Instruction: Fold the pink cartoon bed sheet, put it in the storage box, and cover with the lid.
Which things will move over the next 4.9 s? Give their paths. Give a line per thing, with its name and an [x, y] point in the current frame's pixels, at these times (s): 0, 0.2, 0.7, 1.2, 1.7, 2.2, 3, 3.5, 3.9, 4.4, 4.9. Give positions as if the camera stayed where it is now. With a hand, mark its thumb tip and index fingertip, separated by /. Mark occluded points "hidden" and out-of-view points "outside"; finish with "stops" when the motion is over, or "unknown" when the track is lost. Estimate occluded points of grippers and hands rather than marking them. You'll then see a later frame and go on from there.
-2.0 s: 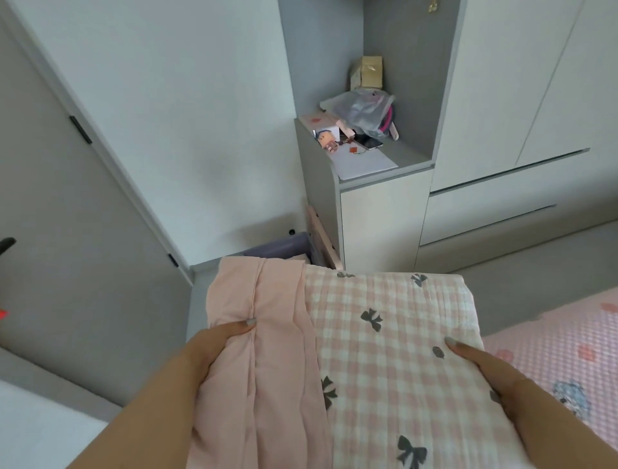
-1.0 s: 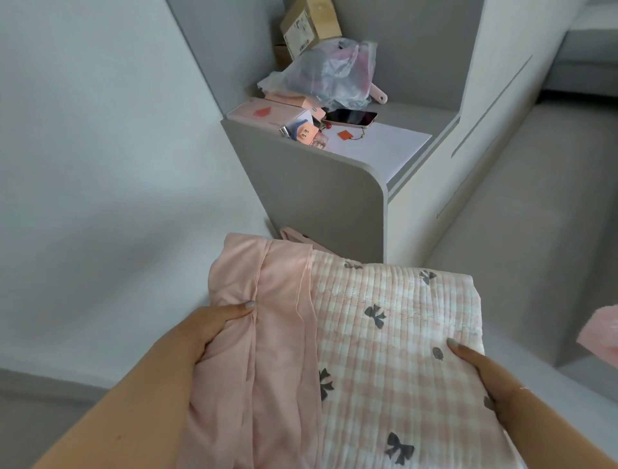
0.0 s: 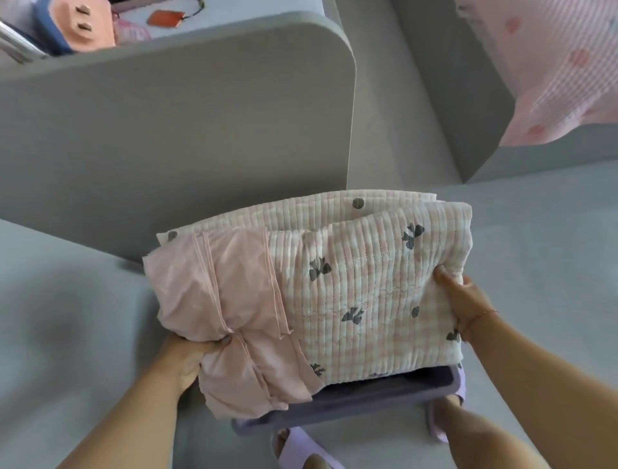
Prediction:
folded pink checked bed sheet: [314, 305] [312, 306] [325, 330] [313, 324] [314, 328] [327, 327] [330, 344] stops
pink storage box lid: [183, 257] [183, 257] [183, 257] [183, 257] [183, 257] [183, 257] [271, 257] [282, 251] [309, 265] [328, 294] [332, 322]
left hand: [244, 337]/[225, 316] [254, 345]/[237, 323] [250, 328]/[249, 341] [298, 307]/[281, 282] [304, 324]/[286, 296] [306, 321]/[291, 304] [255, 234]/[261, 232] [271, 227]/[278, 229] [303, 264]/[309, 262] [300, 315]/[315, 314] [309, 363]/[330, 372]
right hand: [426, 263]/[429, 275] [412, 276]/[418, 283] [401, 292]/[408, 306] [338, 300]/[350, 271] [349, 323]/[365, 292] [353, 318]/[365, 291] [338, 222]/[331, 221] [374, 201]/[365, 202] [427, 235]/[421, 235] [472, 275]/[456, 272] [440, 326]/[458, 347]

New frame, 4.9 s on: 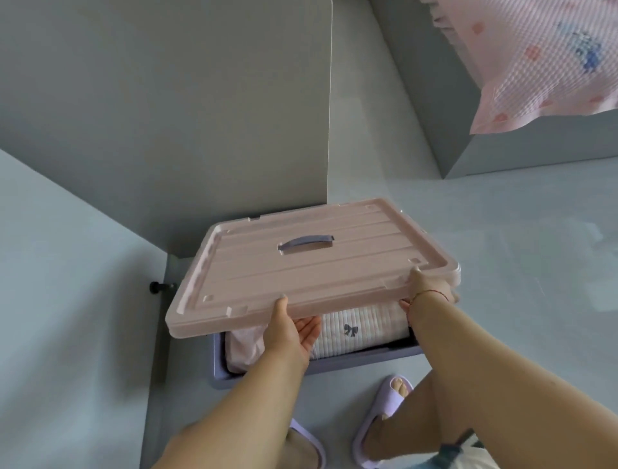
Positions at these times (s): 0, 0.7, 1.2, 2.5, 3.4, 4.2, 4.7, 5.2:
pink storage box lid: [311, 261] [313, 273] [314, 293] [315, 294] [310, 289] stops
left hand: [288, 294]/[307, 308] [303, 320]/[310, 337] [317, 353]/[317, 359] [307, 277]/[289, 251] [250, 273]/[230, 263] [245, 280]/[202, 273] [245, 282]/[209, 281] [239, 276]/[204, 278]
right hand: [411, 263]/[429, 289] [340, 328]/[333, 314] [341, 368]/[337, 354] [339, 269]/[342, 241] [402, 258]/[399, 244] [398, 254]/[408, 262] [396, 251]/[416, 255] [397, 248]/[405, 261]

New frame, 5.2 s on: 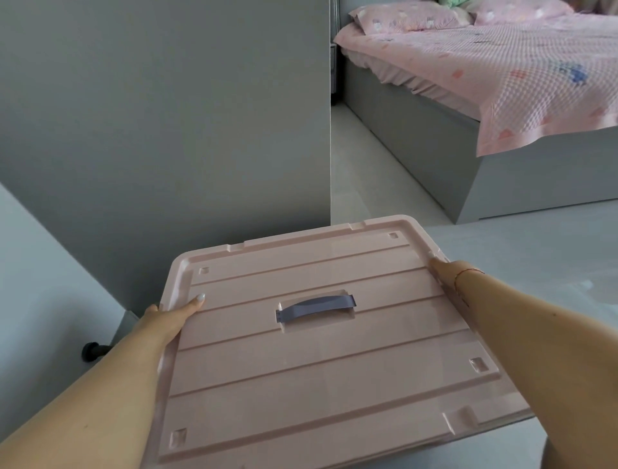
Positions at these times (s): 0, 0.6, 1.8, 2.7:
pink storage box lid: [319, 322] [318, 321] [316, 313] [310, 297]
left hand: [209, 292]/[159, 308] [209, 289]/[161, 317] [162, 304]/[155, 307] [166, 283]/[156, 293]
right hand: [430, 255]/[443, 278] [425, 254]/[459, 277] [436, 253]/[454, 257] [424, 240]/[441, 246]

